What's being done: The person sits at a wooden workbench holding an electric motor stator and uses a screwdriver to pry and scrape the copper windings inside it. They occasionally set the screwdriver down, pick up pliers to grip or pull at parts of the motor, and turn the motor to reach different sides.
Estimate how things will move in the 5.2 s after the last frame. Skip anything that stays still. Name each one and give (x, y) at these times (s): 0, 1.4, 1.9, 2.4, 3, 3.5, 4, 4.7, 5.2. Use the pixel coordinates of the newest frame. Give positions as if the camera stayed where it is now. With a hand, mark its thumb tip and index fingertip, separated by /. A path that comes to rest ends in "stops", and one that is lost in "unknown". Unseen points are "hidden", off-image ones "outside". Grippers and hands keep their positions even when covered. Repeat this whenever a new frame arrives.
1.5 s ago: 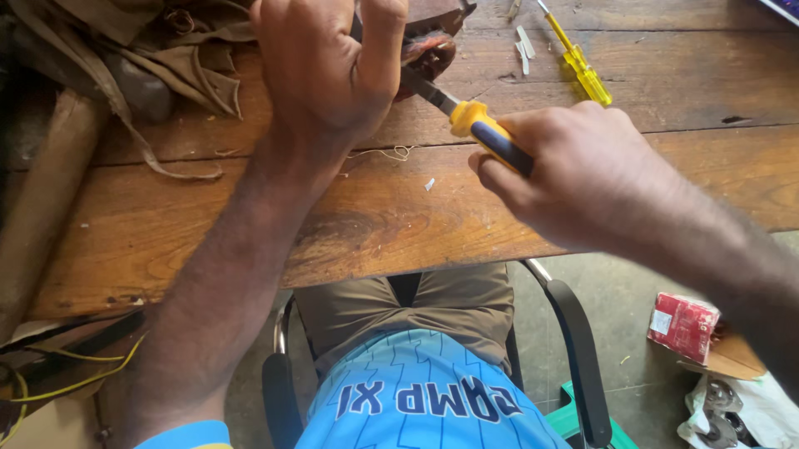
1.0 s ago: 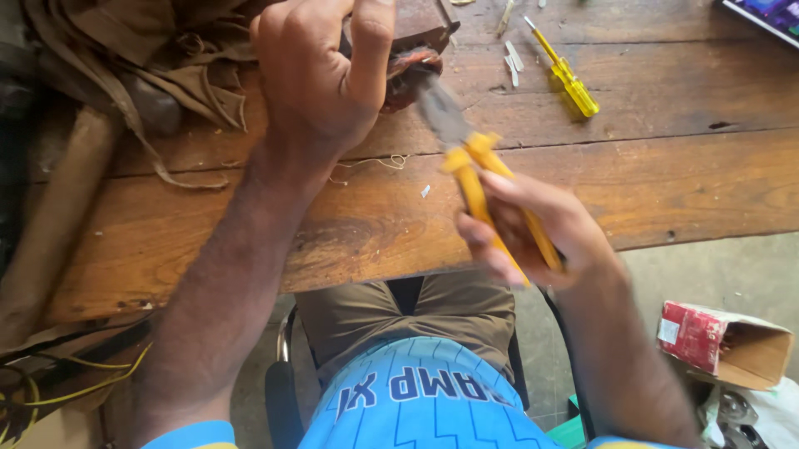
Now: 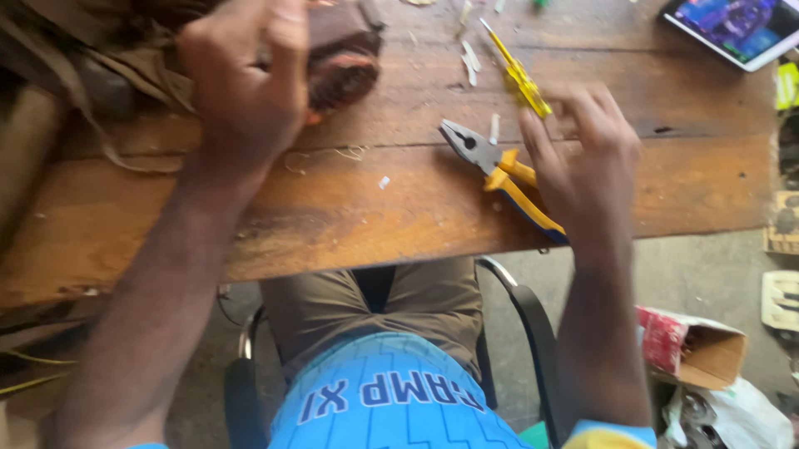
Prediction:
motor stator with copper windings: (331, 56) (320, 82) (322, 82) (325, 89) (325, 96) (313, 65) (309, 59) (318, 62) (326, 63)
yellow tester screwdriver: (518, 74) (404, 131) (406, 131) (395, 133) (392, 114) (388, 100) (383, 98) (389, 85) (363, 66)
left hand: (278, 6)/(299, 18) (327, 55)/(339, 56) (294, 43)/(301, 39) (342, 43)/(353, 46) (353, 52)/(346, 39) (284, 12)/(270, 36) outside/(324, 26) outside/(317, 39) (297, 1)/(302, 32)
right hand: (528, 117)/(542, 105) (410, 155)/(416, 120) (413, 154)/(418, 123) (384, 135)/(379, 112) (379, 116)/(370, 91) (381, 100)/(367, 82) (353, 86)/(345, 72) (368, 89)/(363, 73) (377, 65)/(371, 61)

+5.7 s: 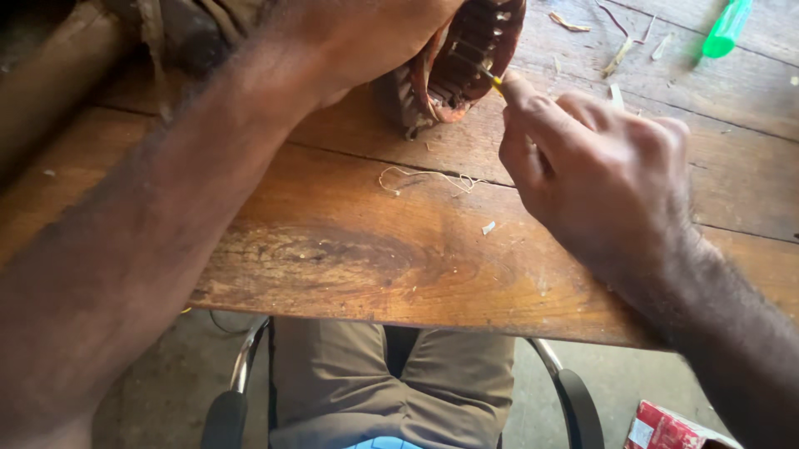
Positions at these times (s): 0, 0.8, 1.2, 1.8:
motor stator with copper windings: (452, 65) (455, 69) (466, 67) (477, 65)
yellow tester screwdriver: (499, 85) (521, 84) (660, 178) (521, 201)
left hand: outside/(460, 31) (516, 0)/(510, 39) outside/(477, 11) (525, 78)/(492, 28)
right hand: (516, 115)/(509, 93) (533, 96)/(521, 76) (631, 177)/(638, 148) (484, 197)/(494, 156)

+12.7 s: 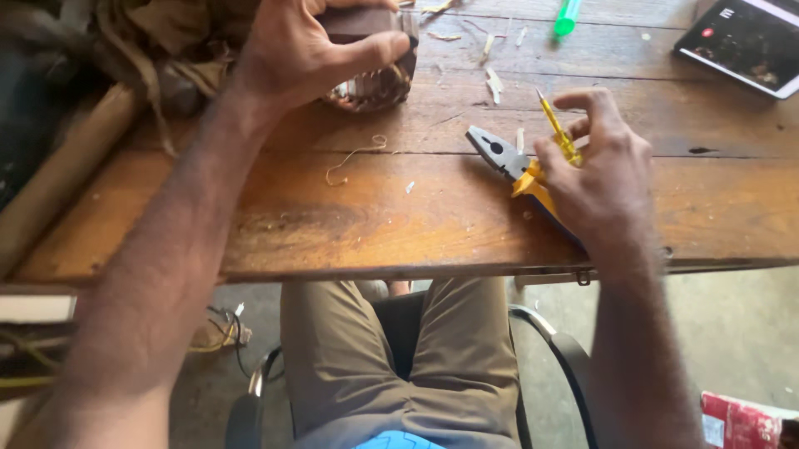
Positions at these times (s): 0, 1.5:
yellow tester screwdriver: (562, 137) (475, 98)
right hand: (534, 137)/(555, 108) (464, 99)/(477, 84)

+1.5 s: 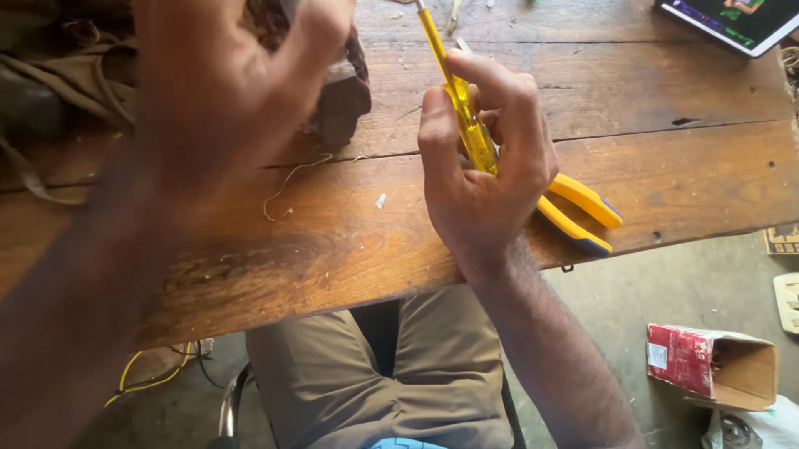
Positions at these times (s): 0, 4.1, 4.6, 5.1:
yellow tester screwdriver: (458, 94) (347, 68) (346, 66) (349, 77)
right hand: (443, 94)/(461, 75) (373, 85)/(360, 55) (380, 91)/(368, 58) (362, 99)/(366, 74)

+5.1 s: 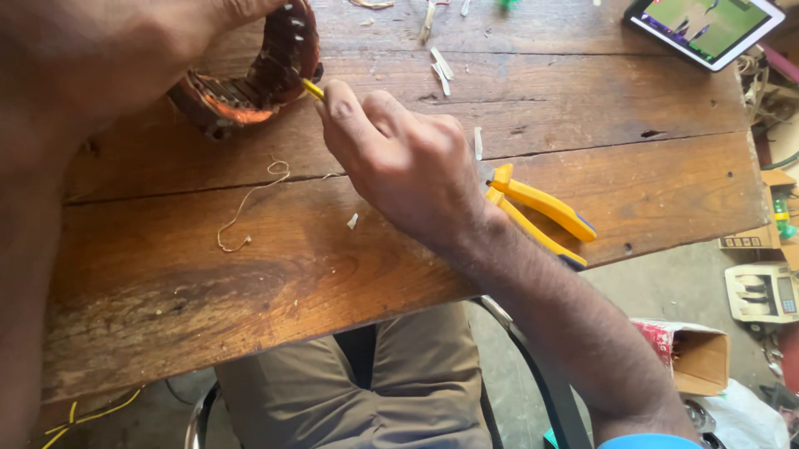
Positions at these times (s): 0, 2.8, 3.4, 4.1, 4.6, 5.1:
motor stator with copper windings: (247, 69) (247, 74) (267, 41) (276, 53) (273, 58) (264, 82)
yellow tester screwdriver: (316, 91) (317, 77) (313, 139) (322, 147) (326, 146) (334, 143)
left hand: (253, 8)/(250, 7) (257, 17)/(265, 5) (294, 50)/outside (313, 87)/outside (319, 81)/outside (252, 13)/(274, 39)
right hand: (330, 114)/(334, 89) (329, 99)/(342, 77) (327, 140)/(329, 117) (335, 151)/(337, 123) (331, 147)/(338, 123) (336, 150)/(345, 117)

